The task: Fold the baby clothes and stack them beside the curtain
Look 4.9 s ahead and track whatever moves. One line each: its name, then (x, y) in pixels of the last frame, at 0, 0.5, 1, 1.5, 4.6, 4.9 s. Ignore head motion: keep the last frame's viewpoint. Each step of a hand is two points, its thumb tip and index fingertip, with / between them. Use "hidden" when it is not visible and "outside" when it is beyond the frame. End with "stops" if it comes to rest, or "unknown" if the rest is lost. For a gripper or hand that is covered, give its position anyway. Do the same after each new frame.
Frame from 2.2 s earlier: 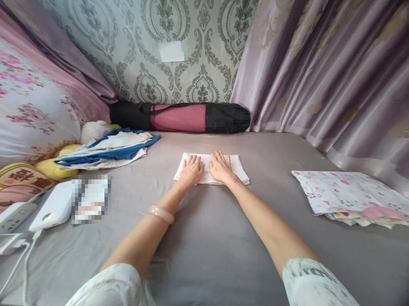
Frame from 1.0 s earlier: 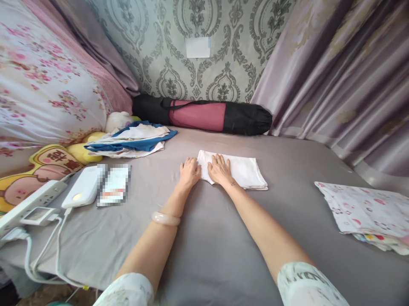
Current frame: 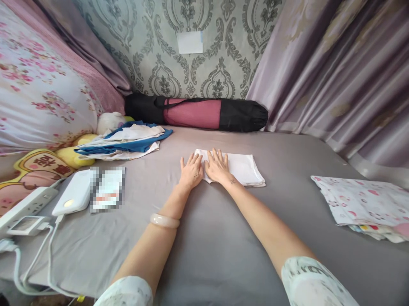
folded plain white baby garment: (229, 168) (229, 168) (229, 168) (229, 168) (282, 171) (359, 181)
left hand: (199, 165)/(202, 157) (203, 167)/(206, 161) (213, 171)/(211, 162) (209, 169)/(207, 161) (252, 150)/(244, 151) (297, 156)/(286, 158)
right hand: (205, 161)/(208, 152) (208, 161)/(210, 153) (219, 165)/(221, 157) (235, 160)/(240, 153) (296, 165)/(294, 167) unknown

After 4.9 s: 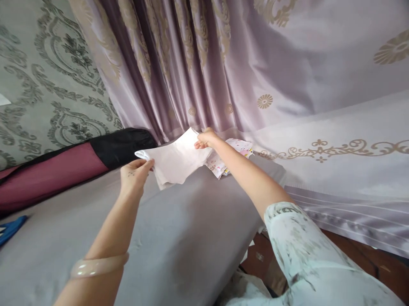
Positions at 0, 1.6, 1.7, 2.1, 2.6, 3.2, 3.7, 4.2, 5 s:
folded plain white baby garment: (176, 160) (224, 156) (223, 158) (224, 158) (221, 159) (230, 154) stops
left hand: (155, 161)/(152, 165) (210, 156)/(204, 158) (211, 157)/(202, 155) (220, 165)/(210, 159) (213, 169)/(203, 161) (143, 203)/(142, 197) (132, 209)/(133, 201) (130, 208)/(130, 201) (32, 246)/(43, 234)

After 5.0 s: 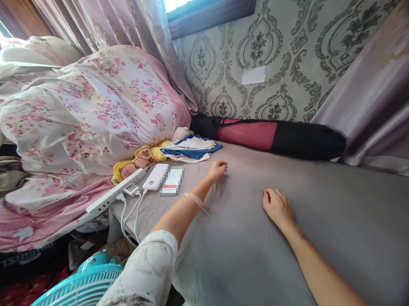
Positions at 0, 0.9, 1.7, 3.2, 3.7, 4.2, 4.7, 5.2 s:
white baby shirt with bear print: (195, 144) (195, 144) (196, 143) (244, 177) (267, 187) (278, 199) (271, 200) (270, 201)
left hand: (225, 167)/(228, 165) (179, 148)/(178, 146) (200, 137)/(201, 139) (288, 194)/(280, 196) (261, 193)/(280, 186) (266, 184)/(278, 182) (273, 186)/(279, 186) (282, 185)/(281, 186)
right hand: (267, 194)/(264, 194) (267, 194)/(264, 196) (267, 194)/(264, 196) (283, 190)/(279, 187) (321, 193)/(318, 195) (313, 203)/(317, 211) (305, 202)/(299, 199) (289, 190)/(284, 193)

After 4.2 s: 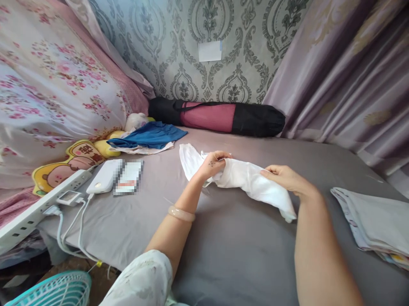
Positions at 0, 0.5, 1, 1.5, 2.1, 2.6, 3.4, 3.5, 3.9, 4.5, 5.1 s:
white baby shirt with bear print: (236, 174) (232, 176) (230, 177) (232, 173) (234, 173) (238, 171) (239, 157) (241, 158) (241, 154) (237, 147) (248, 143)
left hand: (224, 163)/(233, 160) (229, 163)/(235, 163) (234, 162)/(235, 163) (210, 160)/(213, 157) (214, 163)/(216, 159) (215, 155)/(213, 159) (211, 124)/(207, 125) (211, 122)/(205, 122) (221, 106)/(213, 107) (220, 97)/(214, 97) (222, 93)/(216, 96)
right hand: (259, 173)/(262, 178) (255, 173)/(251, 171) (241, 165)/(239, 168) (252, 163)/(249, 165) (256, 172)/(251, 170) (261, 170)/(258, 170) (306, 141)/(303, 144) (312, 134)/(305, 140) (323, 109)/(313, 116) (315, 103)/(309, 114) (325, 100)/(312, 108)

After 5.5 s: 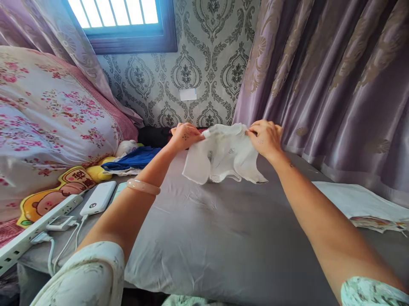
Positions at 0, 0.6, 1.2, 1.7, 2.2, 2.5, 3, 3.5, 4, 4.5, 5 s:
white baby shirt with bear print: (224, 155) (221, 156) (219, 157) (216, 170) (216, 204) (220, 203) (215, 200) (214, 193) (213, 196) (213, 195) (212, 190)
left hand: (200, 129)/(197, 131) (198, 130)/(196, 133) (194, 130)/(196, 132) (182, 134)/(182, 135) (192, 156)/(190, 161) (200, 164)/(199, 167) (199, 165)/(198, 167) (199, 162)/(198, 164) (204, 164)/(204, 165) (203, 163)/(201, 164) (207, 165)/(207, 161)
right hand: (249, 127)/(247, 132) (248, 128)/(246, 131) (246, 130)/(245, 134) (254, 139)/(255, 143) (238, 161)/(243, 165) (238, 167)/(238, 170) (231, 170)/(233, 171) (227, 166)/(229, 167) (223, 165)/(223, 166) (224, 165)/(224, 165) (245, 174)/(247, 177)

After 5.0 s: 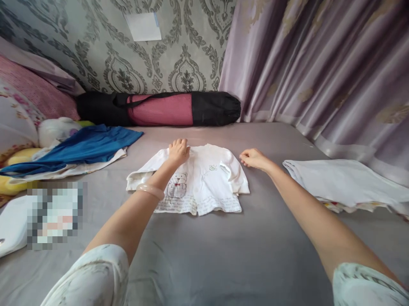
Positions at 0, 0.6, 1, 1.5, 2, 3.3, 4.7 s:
left hand: (189, 148)/(188, 143) (220, 159)/(226, 156) (225, 161)/(226, 154) (229, 162)/(226, 153) (230, 163)/(226, 154) (230, 163)/(224, 152) (189, 165)/(185, 157)
right hand: (237, 156)/(239, 160) (243, 180)/(248, 180) (260, 159)/(261, 158) (267, 162)/(264, 156) (246, 157)/(242, 152) (251, 164)/(252, 157) (198, 152)/(202, 144)

